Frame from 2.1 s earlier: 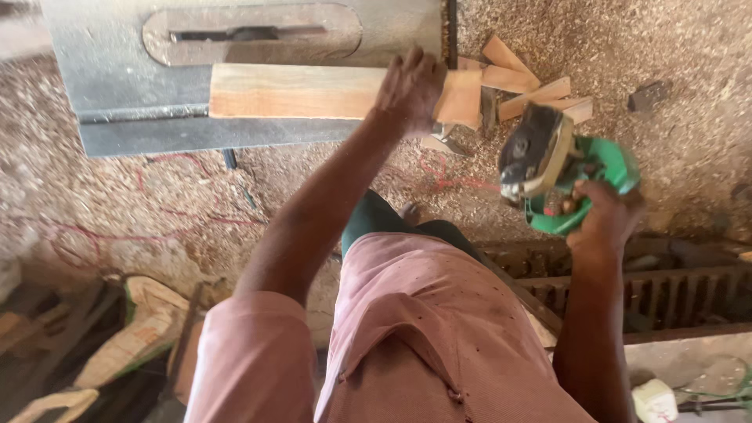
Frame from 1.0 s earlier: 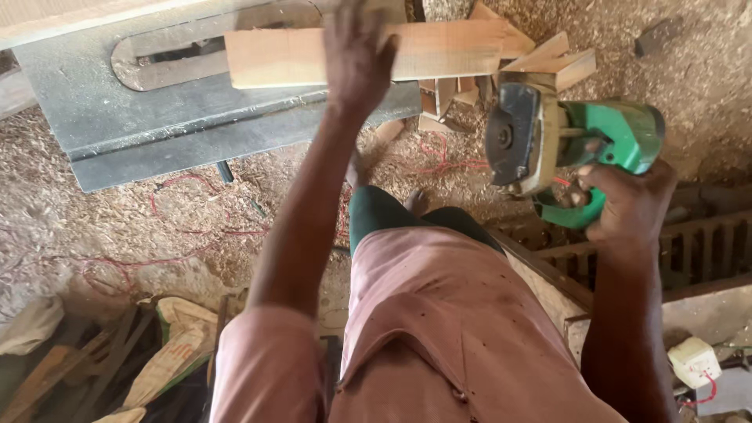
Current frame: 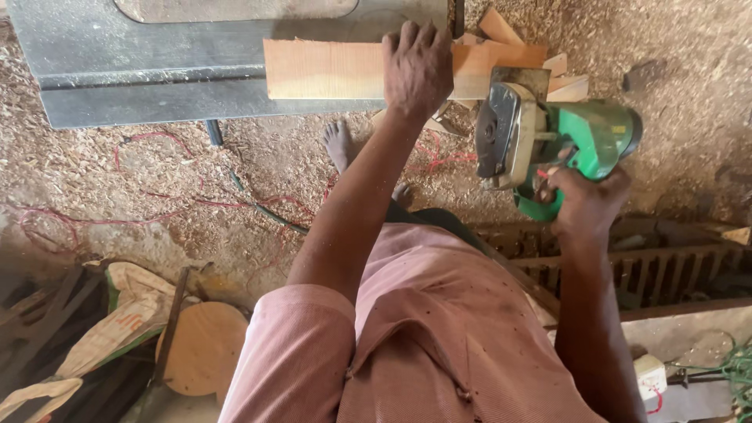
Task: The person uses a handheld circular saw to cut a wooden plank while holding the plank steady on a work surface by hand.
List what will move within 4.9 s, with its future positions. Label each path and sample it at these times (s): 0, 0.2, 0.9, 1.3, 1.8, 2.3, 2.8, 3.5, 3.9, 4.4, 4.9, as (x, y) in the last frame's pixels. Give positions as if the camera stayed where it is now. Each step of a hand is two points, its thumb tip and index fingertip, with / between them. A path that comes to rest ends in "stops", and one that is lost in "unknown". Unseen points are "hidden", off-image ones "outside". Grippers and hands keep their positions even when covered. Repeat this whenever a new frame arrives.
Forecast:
green handheld circular saw: (552, 141) (549, 140) (550, 125) (552, 116) (557, 104) (559, 112) (576, 255) (570, 272) (570, 268) (553, 280) (559, 267)
short wooden plank: (403, 71) (405, 69) (393, 70) (390, 70) (389, 75) (383, 80) (453, 86) (586, 103) stops
left hand: (442, 49)/(442, 41) (445, 52)/(443, 47) (449, 55)/(449, 48) (453, 57)/(451, 50) (453, 63)/(452, 53) (461, 85)/(452, 61) (447, 96)/(450, 28) (392, 21)/outside (395, 39)/outside (387, 21)/outside (405, 12)/outside
right hand: (561, 167)/(565, 146) (552, 170)/(558, 154) (558, 157)/(561, 138) (564, 146)/(566, 134) (567, 135)/(570, 117) (579, 138)/(588, 113) (581, 267)/(596, 256) (576, 287)/(584, 280) (576, 284)/(588, 276) (553, 298)/(564, 296) (570, 284)/(574, 286)

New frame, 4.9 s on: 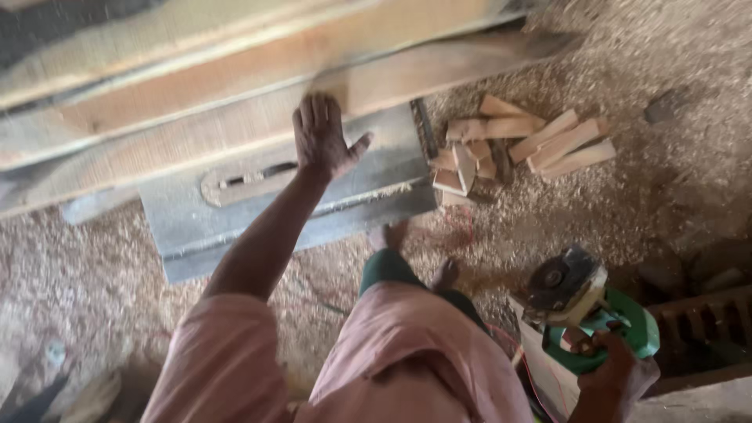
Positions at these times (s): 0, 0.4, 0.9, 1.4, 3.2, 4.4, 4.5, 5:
green handheld circular saw: (587, 311) (581, 317) (593, 338) (591, 310) (519, 175) (504, 166) (502, 165) (500, 157)
long plank with dark tapered end: (270, 120) (274, 127) (283, 182) (311, 197) hidden (314, 195) (312, 197) (299, 199)
left hand: (369, 134)/(330, 98) (433, 101)/(420, 53) (447, 203)/(433, 149) (404, 197)/(375, 148) unknown
right hand: (604, 328)/(610, 329) (593, 342)/(599, 331) (606, 355)/(621, 345) (607, 328)/(612, 315) (548, 188)/(548, 167) (531, 186)/(527, 166) (528, 185)/(523, 166) (527, 174)/(524, 157)

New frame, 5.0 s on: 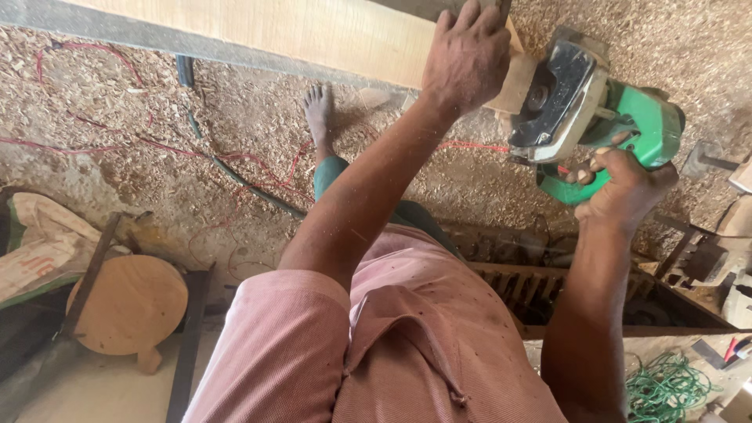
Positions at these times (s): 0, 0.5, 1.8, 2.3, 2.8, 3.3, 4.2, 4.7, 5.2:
green handheld circular saw: (591, 114) (599, 91) (586, 168) (590, 140) (564, 148) (564, 136) (573, 120) (579, 109) (594, 74)
long plank with dark tapered end: (305, 28) (270, 11) hidden hidden (363, 25) (355, 16) (322, 15) (303, 12) (302, 15)
right hand: (610, 148)/(620, 128) (618, 117)/(640, 88) (602, 194)/(601, 179) (610, 170)/(632, 147) (588, 181)/(597, 158) (575, 174)/(582, 156) (584, 157)/(592, 140) (594, 145)/(606, 125) (608, 96)/(626, 71)

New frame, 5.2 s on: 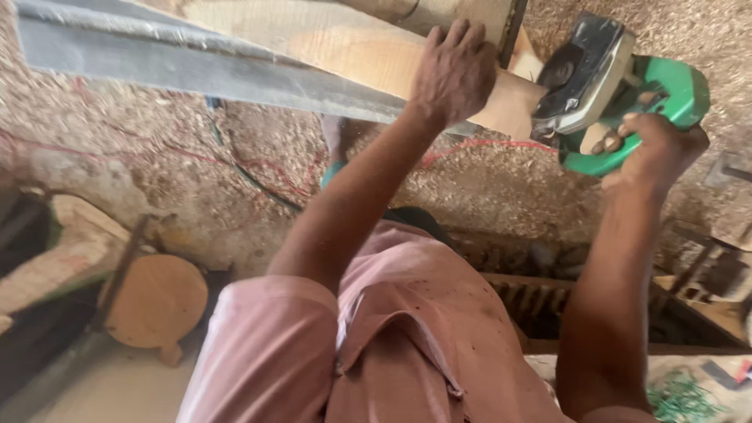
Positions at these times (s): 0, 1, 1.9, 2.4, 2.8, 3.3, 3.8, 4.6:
green handheld circular saw: (617, 96) (578, 280) (626, 214) (581, 164) (575, 156) (565, 156) (566, 145) (575, 139)
long plank with dark tapered end: (335, 45) outside (457, 59) (452, 56) (447, 53) (442, 50) (421, 51) (411, 57)
left hand: (487, 63)/(480, 63) outside (432, 21)/(426, 18) unknown
right hand: (630, 118)/(649, 93) (587, 294)/(597, 288) (629, 234)/(626, 235) (588, 186)/(588, 178) (590, 191)/(596, 173) (569, 193)/(578, 178) (575, 189)/(583, 172) (585, 179)/(594, 163)

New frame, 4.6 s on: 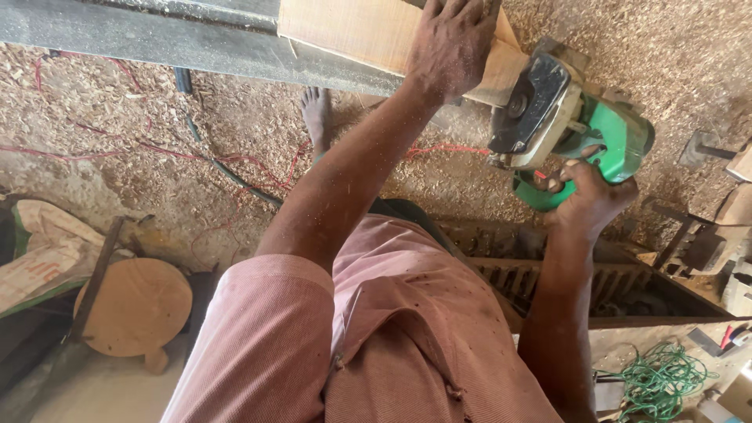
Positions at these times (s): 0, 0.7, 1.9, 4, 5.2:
green handheld circular saw: (568, 123) (575, 107) (553, 264) (556, 147) (534, 144)
long plank with dark tapered end: (399, 41) (395, 42) (590, 112) hidden hidden
long yellow-orange plank: outside outside outside (264, 13) (231, 11)
left hand: (479, 35)/outside (477, 49)/(480, 29) (554, 87)/(578, 26) (453, 42)/(436, 48) (455, 21)/(445, 23)
right hand: (578, 164)/(586, 147) (592, 142)/(598, 124) (556, 280)/(566, 276) (568, 172)/(572, 149) (546, 170)/(556, 149)

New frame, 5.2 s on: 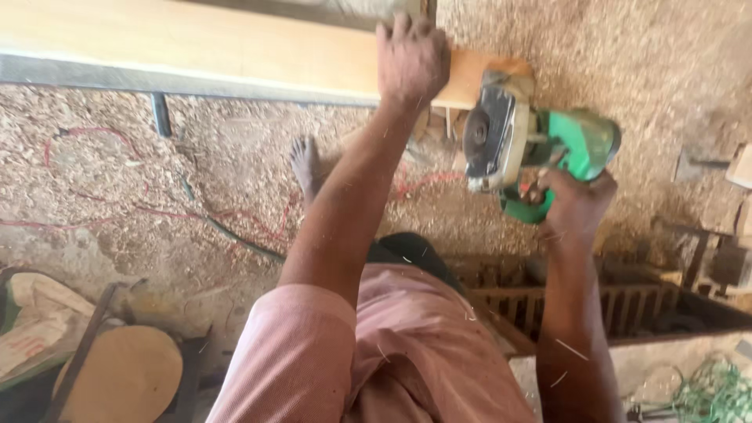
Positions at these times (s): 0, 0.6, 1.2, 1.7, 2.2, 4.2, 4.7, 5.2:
green handheld circular saw: (537, 143) (550, 113) (561, 111) (569, 98) (579, 125) (540, 140) (524, 136) (528, 129)
long yellow-orange plank: (229, 47) (224, 42) (242, 37) (244, 48) (211, 56) hidden hidden (383, 57)
left hand: (443, 37)/(434, 42) (450, 21)/(445, 24) (446, 40)/(448, 28) (454, 39)/(445, 47) (440, 75)/(451, 55) unknown
right hand: (553, 168)/(560, 145) (567, 143)/(576, 120) (565, 129)/(571, 114) (570, 115)/(577, 100) (591, 138)/(603, 116) (568, 146)/(569, 136) (543, 160)/(552, 135) (544, 161)/(551, 139)

